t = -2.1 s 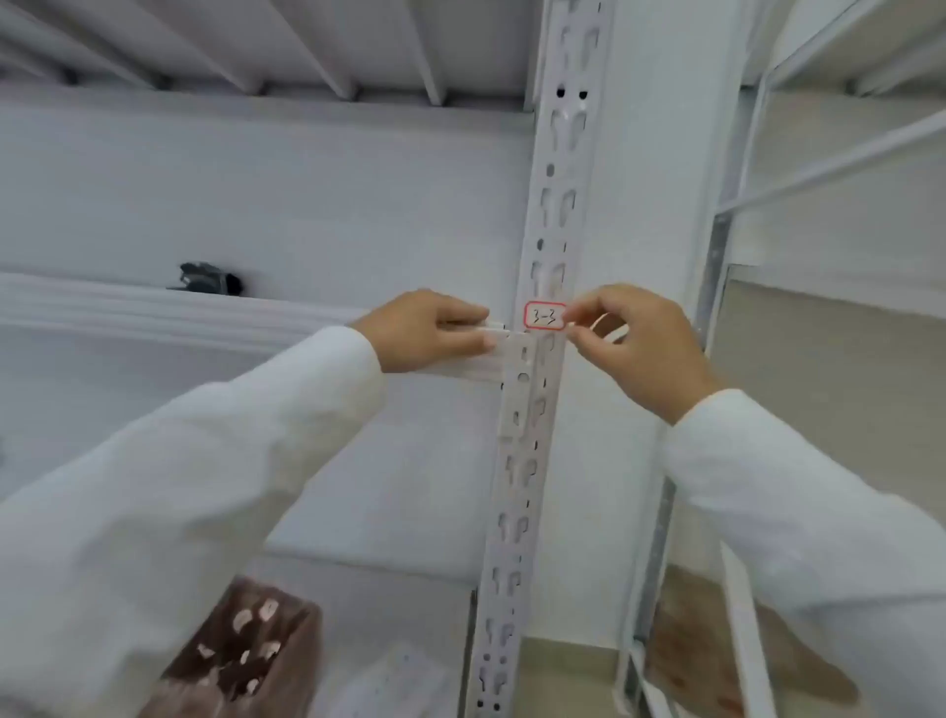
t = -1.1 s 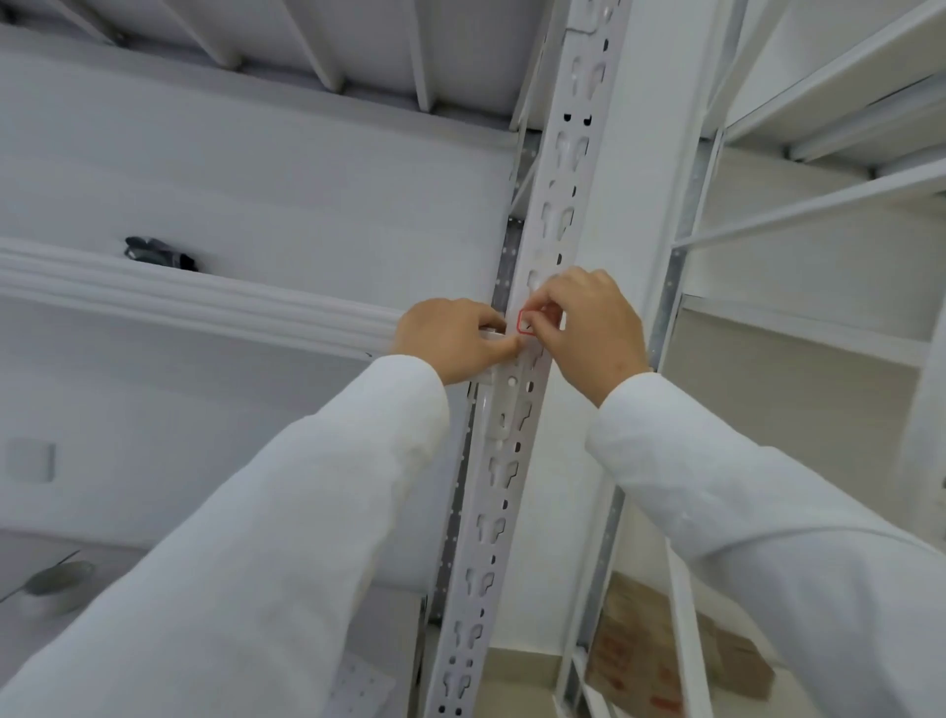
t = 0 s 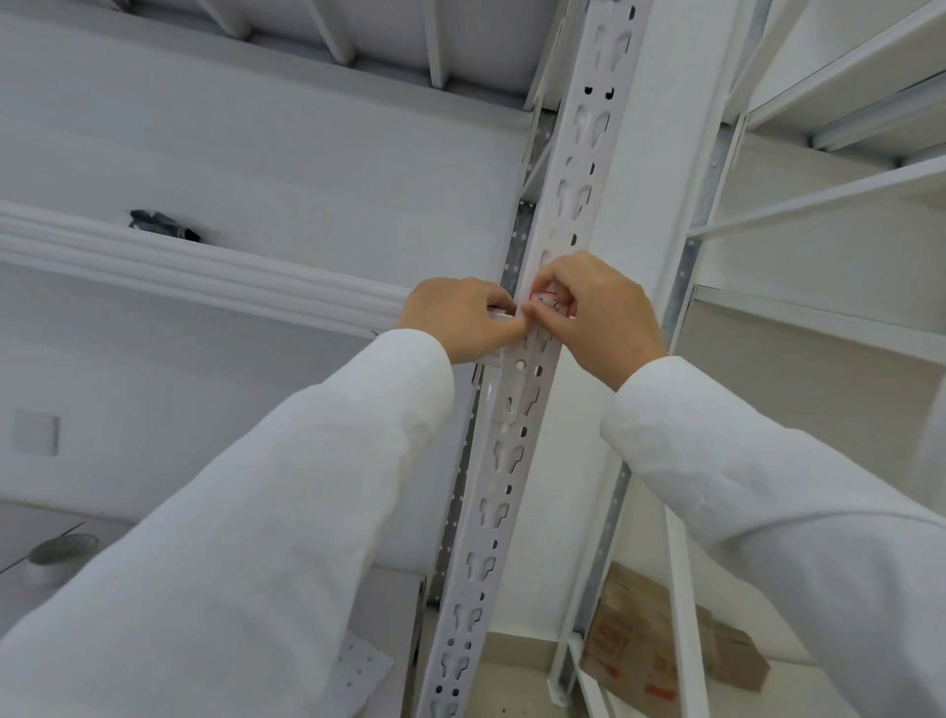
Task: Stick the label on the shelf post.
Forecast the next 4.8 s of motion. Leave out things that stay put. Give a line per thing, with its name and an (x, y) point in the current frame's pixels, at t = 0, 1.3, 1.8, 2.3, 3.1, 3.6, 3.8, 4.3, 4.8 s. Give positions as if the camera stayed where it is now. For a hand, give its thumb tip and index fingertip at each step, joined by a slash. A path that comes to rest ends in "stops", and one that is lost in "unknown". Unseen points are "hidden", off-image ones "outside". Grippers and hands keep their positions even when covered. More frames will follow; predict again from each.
right hand: (530, 300)/(534, 295) (556, 299)/(547, 288) (542, 293)/(550, 295) (546, 288)/(547, 288) (536, 277)/(542, 287) (542, 292)/(545, 295) (540, 289)/(543, 290) (534, 287)/(530, 280) (540, 281)/(536, 295)

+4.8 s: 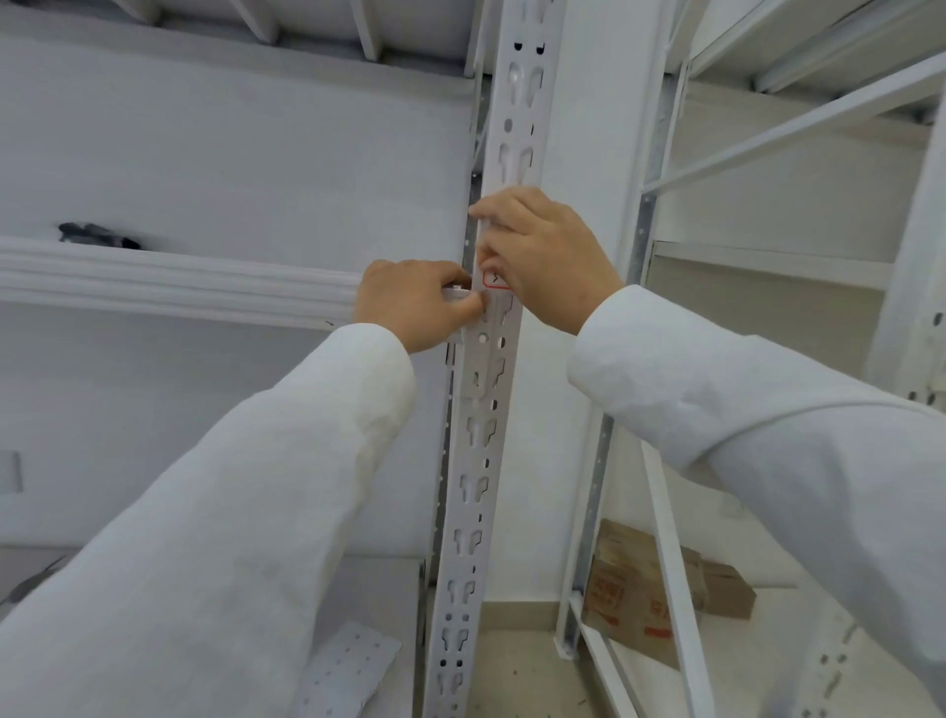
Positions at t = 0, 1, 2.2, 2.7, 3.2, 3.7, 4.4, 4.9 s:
right hand: (491, 251)/(490, 266) (494, 266)/(501, 271) (495, 255)/(492, 261) (482, 257)/(486, 249) (477, 270)/(498, 270) (485, 265)/(490, 277) (501, 275)/(499, 287) (492, 280)/(503, 279)

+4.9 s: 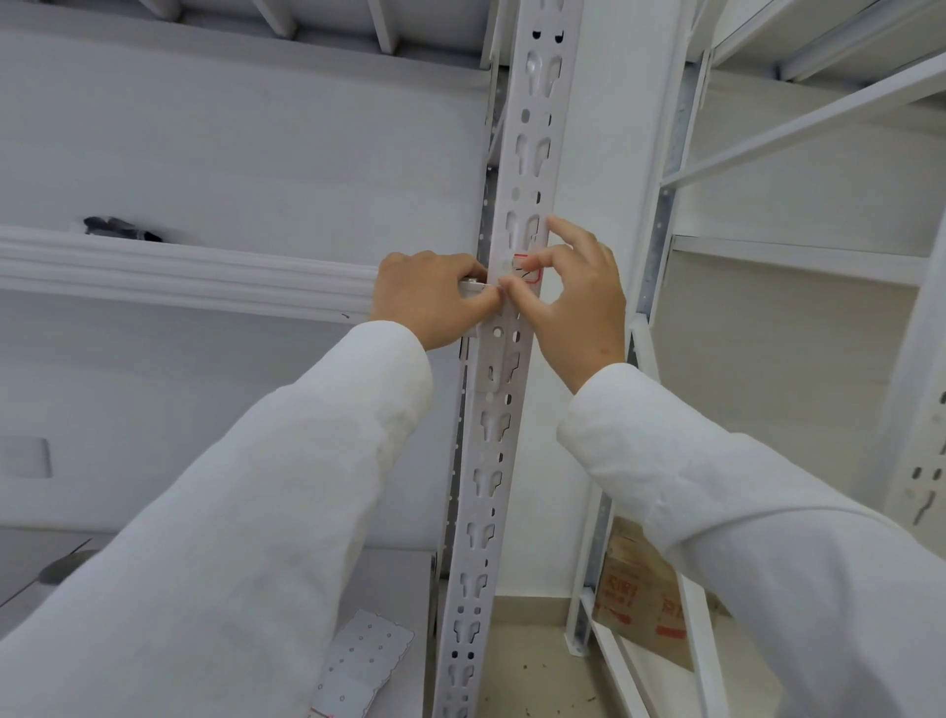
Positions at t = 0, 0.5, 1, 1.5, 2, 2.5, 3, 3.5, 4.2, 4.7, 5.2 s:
right hand: (508, 273)/(520, 272) (517, 269)/(518, 286) (526, 270)/(527, 290) (517, 276)/(523, 277) (525, 273)/(526, 285) (512, 255)/(523, 270) (519, 247)/(531, 254) (532, 267)/(532, 284) (525, 280)/(528, 287) (539, 281)/(548, 285) (527, 276)/(534, 280)

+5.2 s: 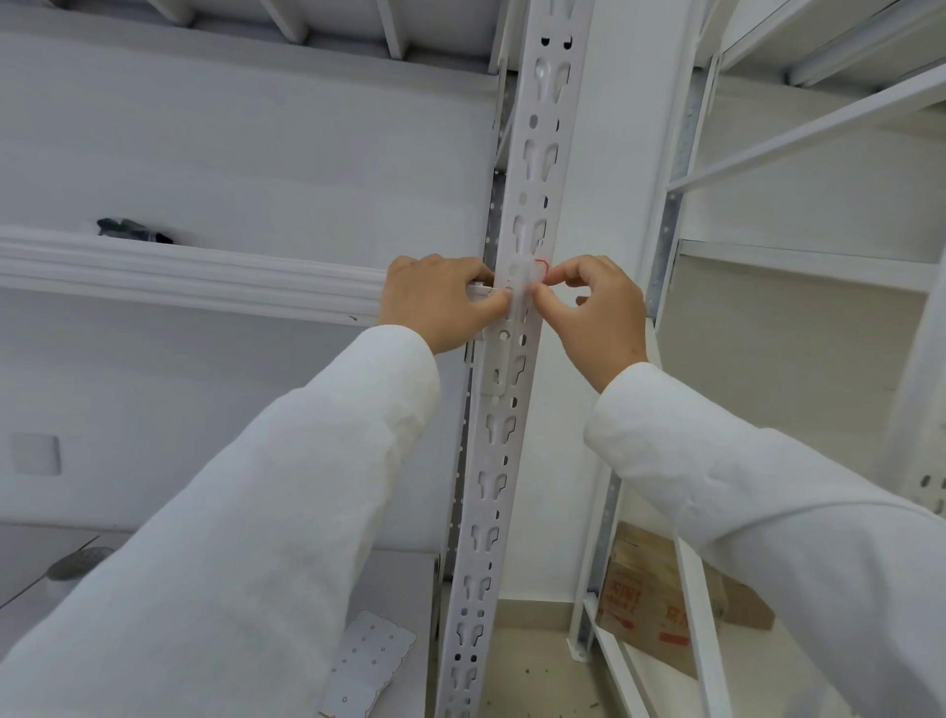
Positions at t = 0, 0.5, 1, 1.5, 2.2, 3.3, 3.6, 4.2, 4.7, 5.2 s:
red-bordered label marked 3-3: (540, 271) (546, 268) (540, 267) (539, 271) (538, 281) (535, 291) (536, 281) (530, 290) (515, 332) (399, 439)
left hand: (510, 279)/(492, 277) (510, 278)/(492, 278) (509, 278)/(493, 279) (509, 278)/(493, 279) (511, 278)/(492, 278) (508, 279)/(492, 277) (509, 279)/(493, 277) (509, 280)/(493, 279) (507, 279)/(490, 275) (348, 442)/(357, 428)
right hand: (533, 281)/(541, 284) (545, 275)/(549, 283) (540, 269)/(544, 279) (556, 256)/(536, 252) (552, 260)/(543, 262) (559, 272)/(553, 276) (563, 260)/(552, 239) (554, 285)/(551, 289) (536, 320)/(535, 326) (408, 432)/(416, 434)

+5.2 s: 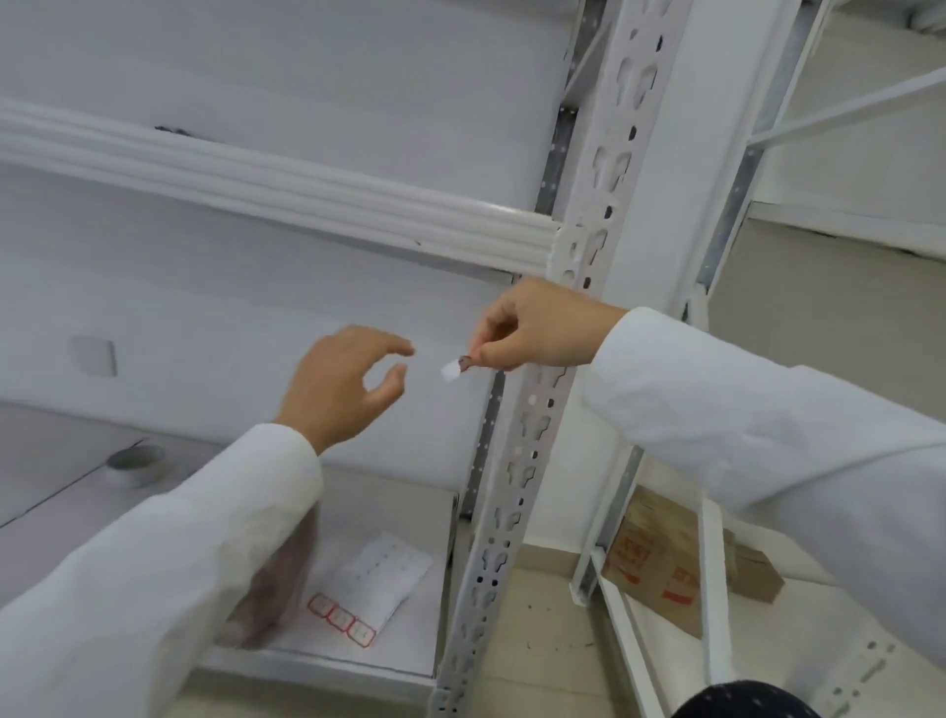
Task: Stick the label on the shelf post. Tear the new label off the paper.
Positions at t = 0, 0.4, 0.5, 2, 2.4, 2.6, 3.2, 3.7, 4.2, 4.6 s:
red-bordered label marked 3-3: (455, 367) (280, 478) (255, 491) hidden hidden hidden hidden hidden hidden hidden
white label backing sheet: (371, 588) (371, 588) (371, 588) (375, 575) (361, 580) (373, 550) (359, 542) (362, 536) (355, 535) (353, 545)
red-bordered label marked 3-1: (321, 604) (321, 604) (321, 604) (333, 597) (348, 490) (359, 483) (383, 461) (366, 456) (357, 458) (348, 467)
left hand: (404, 365)/(410, 354) (221, 449)/(225, 449) (212, 457)/(217, 459) (274, 476)/(278, 487) (358, 505)/(367, 478) (371, 495)/(373, 481) (392, 463)/(401, 475) (364, 449)/(382, 460) (359, 464)/(356, 469) (348, 463)/(348, 475)
right hand: (466, 360)/(472, 364) (287, 481)/(292, 481) (272, 499)/(277, 500) (349, 595)/(355, 604) (353, 484)/(349, 504) (369, 492)/(387, 507) (372, 485)/(363, 473) (371, 478)/(360, 465) (369, 487)/(362, 484) (363, 493)/(356, 490)

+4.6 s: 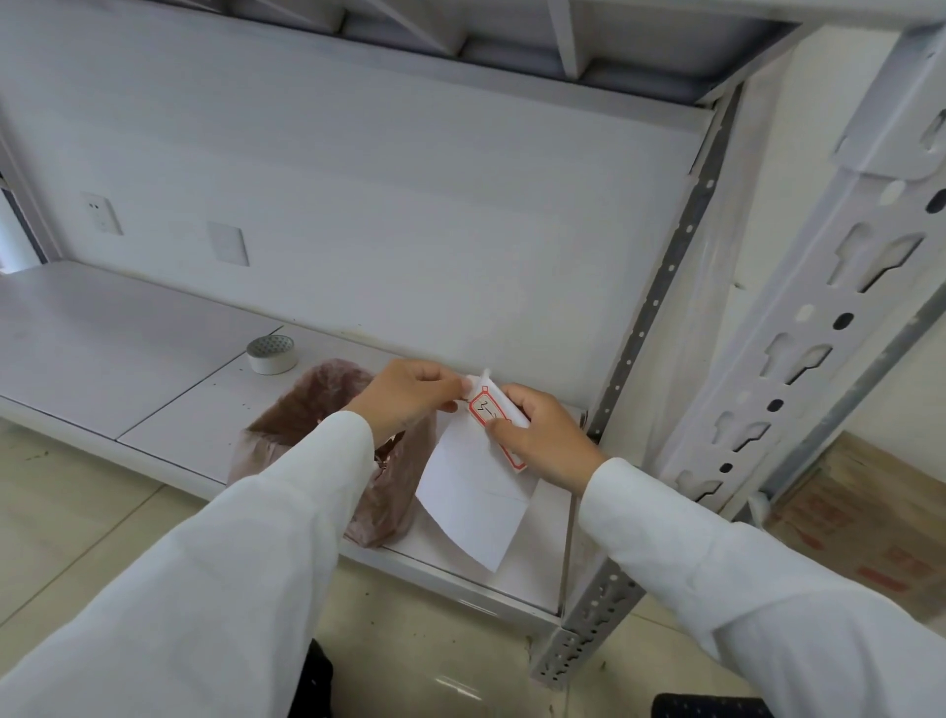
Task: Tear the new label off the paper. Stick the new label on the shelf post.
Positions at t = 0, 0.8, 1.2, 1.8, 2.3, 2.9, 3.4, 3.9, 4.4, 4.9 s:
white label backing sheet: (477, 481) (509, 496) (532, 503) stops
red-bordered label marked 3-1: (471, 385) (414, 377) (446, 356) (477, 319) outside outside outside outside outside outside
left hand: (471, 380)/(471, 395) (404, 368)/(391, 387) (452, 344)/(452, 367) (457, 314)/(460, 320) outside outside outside outside outside outside
right hand: (489, 418)/(481, 414) (467, 565)/(484, 528) (435, 347)/(417, 363) (492, 295)/(492, 304) outside outside outside outside outside outside

